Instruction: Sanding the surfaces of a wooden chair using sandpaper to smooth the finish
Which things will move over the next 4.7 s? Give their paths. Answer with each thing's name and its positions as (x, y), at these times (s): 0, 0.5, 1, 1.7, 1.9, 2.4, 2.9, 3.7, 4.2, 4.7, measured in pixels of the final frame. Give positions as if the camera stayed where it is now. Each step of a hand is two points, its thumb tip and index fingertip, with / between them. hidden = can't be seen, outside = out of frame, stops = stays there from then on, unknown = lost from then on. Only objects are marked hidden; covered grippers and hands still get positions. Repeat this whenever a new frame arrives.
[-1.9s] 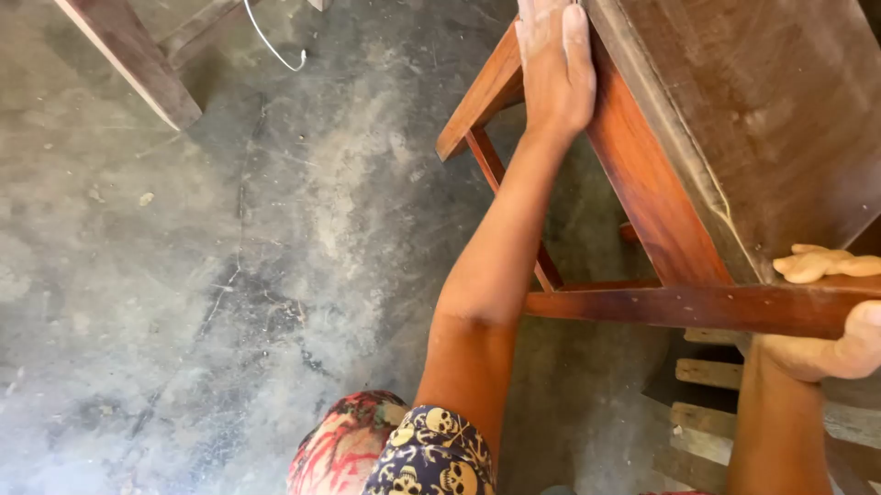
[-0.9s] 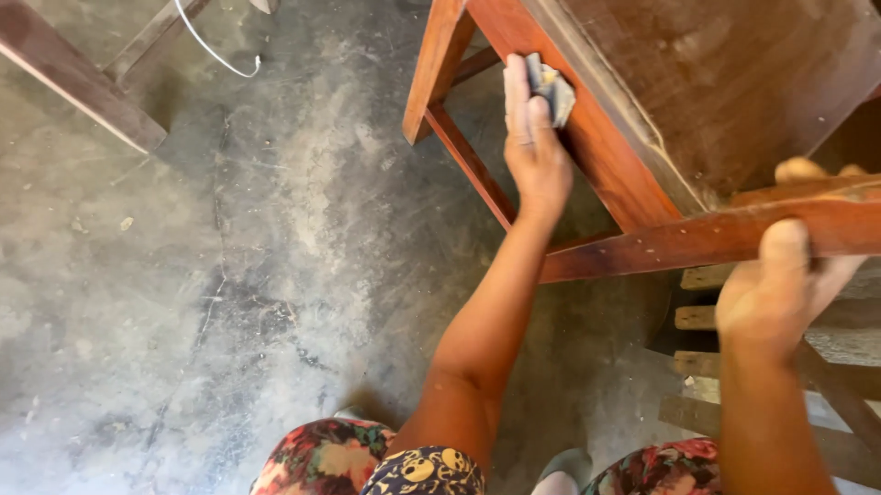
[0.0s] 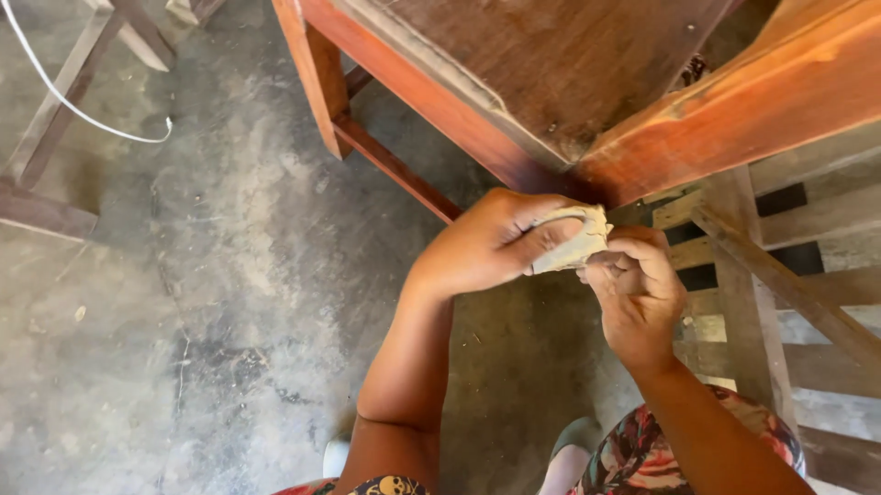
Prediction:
folded piece of sandpaper: (573, 239) (602, 240) (500, 186) (484, 121) (335, 10) hidden hidden hidden (533, 142) (561, 186)
left hand: (573, 229)/(589, 231) (588, 238)/(615, 221) (489, 188)/(501, 198) (494, 131)/(447, 83) (348, 28)/outside (342, 12)/outside (353, 19)/outside (513, 118)/(452, 72) (564, 185)/(523, 136) (582, 223)/(540, 178)
right hand: (594, 261)/(607, 241) (617, 250)/(621, 256) (605, 248)/(610, 235) (696, 131)/(647, 105) (698, 123)/(657, 99) (725, 106)/(689, 42) (708, 88)/(671, 45) (679, 79)/(650, 52) (691, 86)/(653, 63) (679, 86)/(637, 66)

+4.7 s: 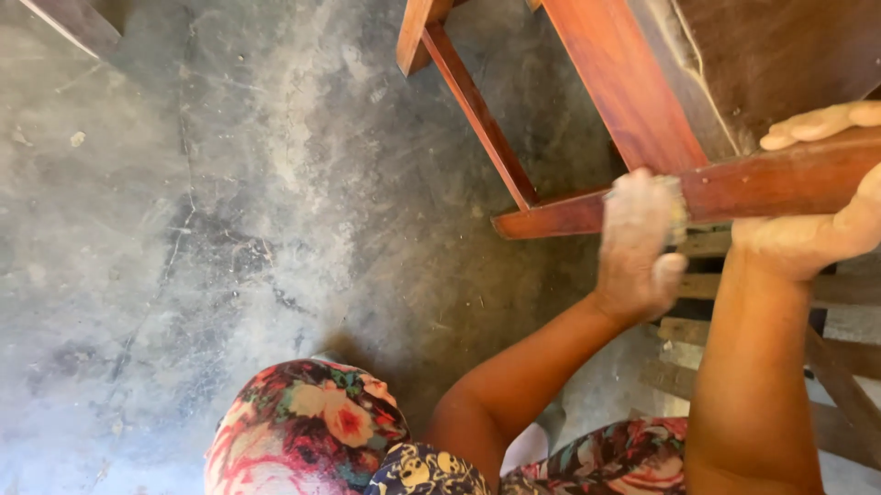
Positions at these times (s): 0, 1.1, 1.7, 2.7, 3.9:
folded piece of sandpaper: (668, 209) (506, 216) (532, 208) (591, 225) (637, 216)
left hand: (672, 255)/(647, 191) (521, 218)/(504, 212) (558, 222)/(528, 204) (610, 254)/(587, 210) (658, 267)/(627, 204)
right hand: outside/(845, 129) (856, 204)/(803, 175) (850, 204)/(803, 173) outside/(864, 124) outside/(865, 146)

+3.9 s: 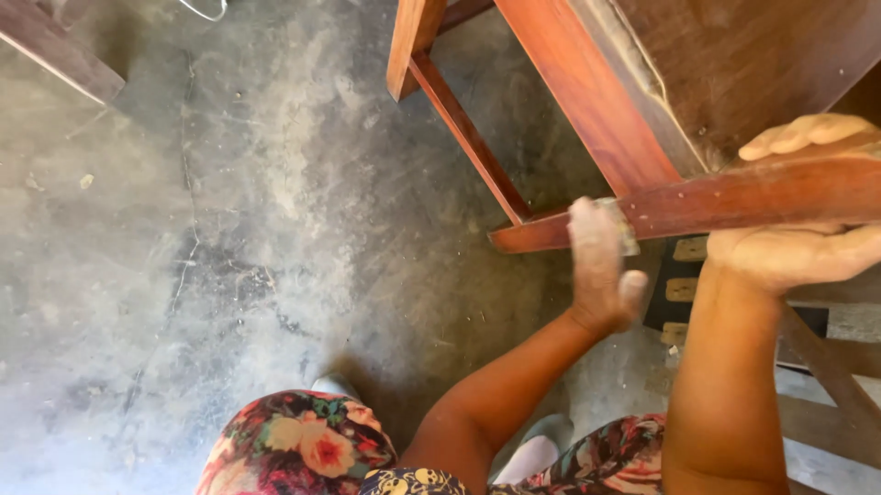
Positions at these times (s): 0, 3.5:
folded piece of sandpaper: (617, 226) (454, 96)
left hand: (641, 275)/(606, 214) (478, 110)/(442, 87)

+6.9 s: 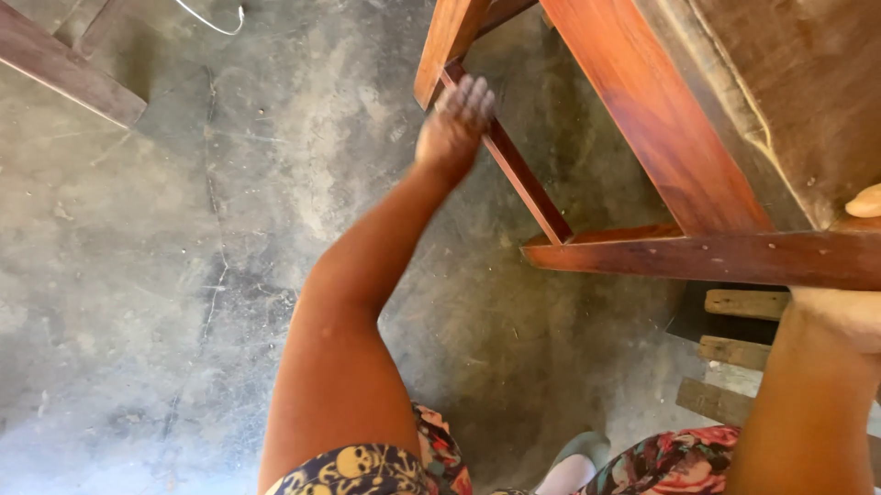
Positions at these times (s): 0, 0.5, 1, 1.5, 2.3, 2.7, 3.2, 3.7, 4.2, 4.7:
folded piece of sandpaper: hidden (479, 139) (484, 138) (462, 121) hidden hidden hidden (546, 215) (525, 216) (503, 157)
left hand: (474, 136)/(492, 92) (497, 164)/(513, 132) (500, 166)/(519, 140) (483, 150)/(495, 113) (460, 129)/(478, 111) (520, 210)/(544, 189) (553, 247)/(576, 227) (554, 254)/(578, 232) (532, 257)/(560, 225) (512, 187)/(541, 170)
right hand: (878, 207)/(856, 212) outside/(851, 217) (784, 230)/(842, 206) (850, 211)/(835, 206) outside/(838, 227) outside/(841, 219) outside/(862, 222) outside/(858, 227) outside/(846, 246) (853, 233)/(849, 248)

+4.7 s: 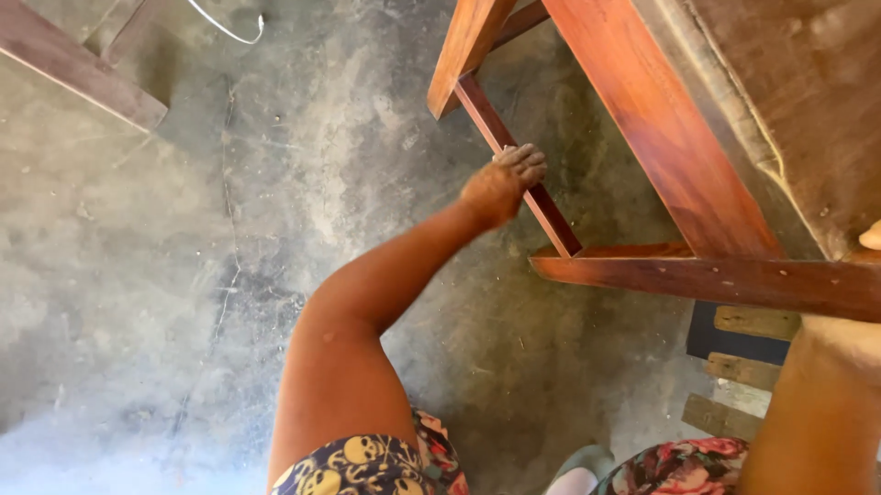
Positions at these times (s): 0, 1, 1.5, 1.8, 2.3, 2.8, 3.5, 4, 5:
folded piece of sandpaper: (509, 154) (572, 243) (655, 239) (602, 235) (656, 255) (616, 251) (648, 249) (629, 242) (642, 249)
left hand: (519, 184)/(548, 167) (587, 256)/(596, 244) (671, 287)/(687, 236) (599, 270)/(622, 226) (630, 308)/(685, 237) (589, 299)/(631, 252) (615, 303)/(678, 247) (608, 296)/(654, 238) (618, 297)/(656, 239)
right hand: (868, 231)/(863, 246) outside outside outside outside outside outside outside outside

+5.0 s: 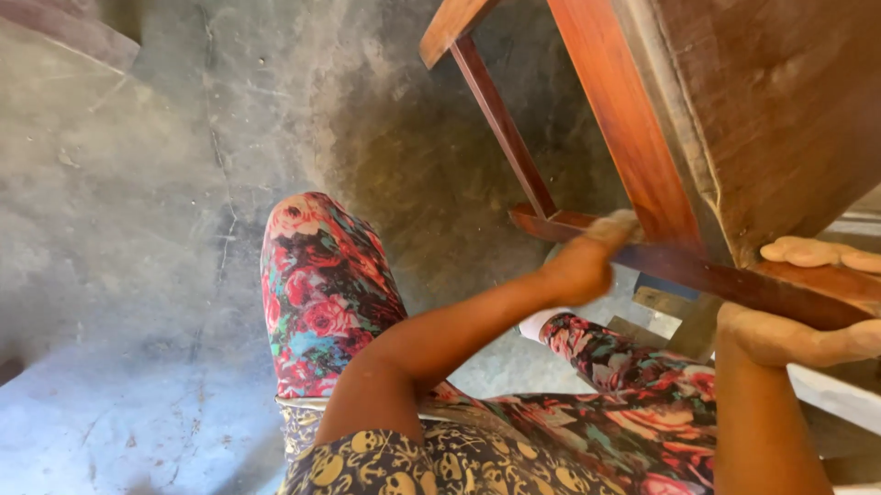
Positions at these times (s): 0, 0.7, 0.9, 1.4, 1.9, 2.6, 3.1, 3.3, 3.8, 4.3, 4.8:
folded piece of sandpaper: (622, 228) (601, 219) (606, 219) (565, 217) (624, 231) (586, 216) (587, 211) (635, 234) (551, 241) (614, 200) (496, 59)
left hand: (596, 267)/(635, 221) (591, 254)/(620, 214) (585, 259)/(623, 215) (558, 251)/(579, 214) (604, 274)/(644, 222) (565, 242)/(598, 211) (577, 237)/(602, 205) (605, 266)/(649, 232) (543, 256)/(555, 228) (642, 218)/(630, 193) (476, 57)/(531, 19)
right hand: outside/(848, 262) outside/(848, 264) outside/(852, 260) outside/(861, 263) outside/(861, 272) outside/(860, 261) outside outside outside/(858, 331) outside/(842, 343) outside/(819, 348)

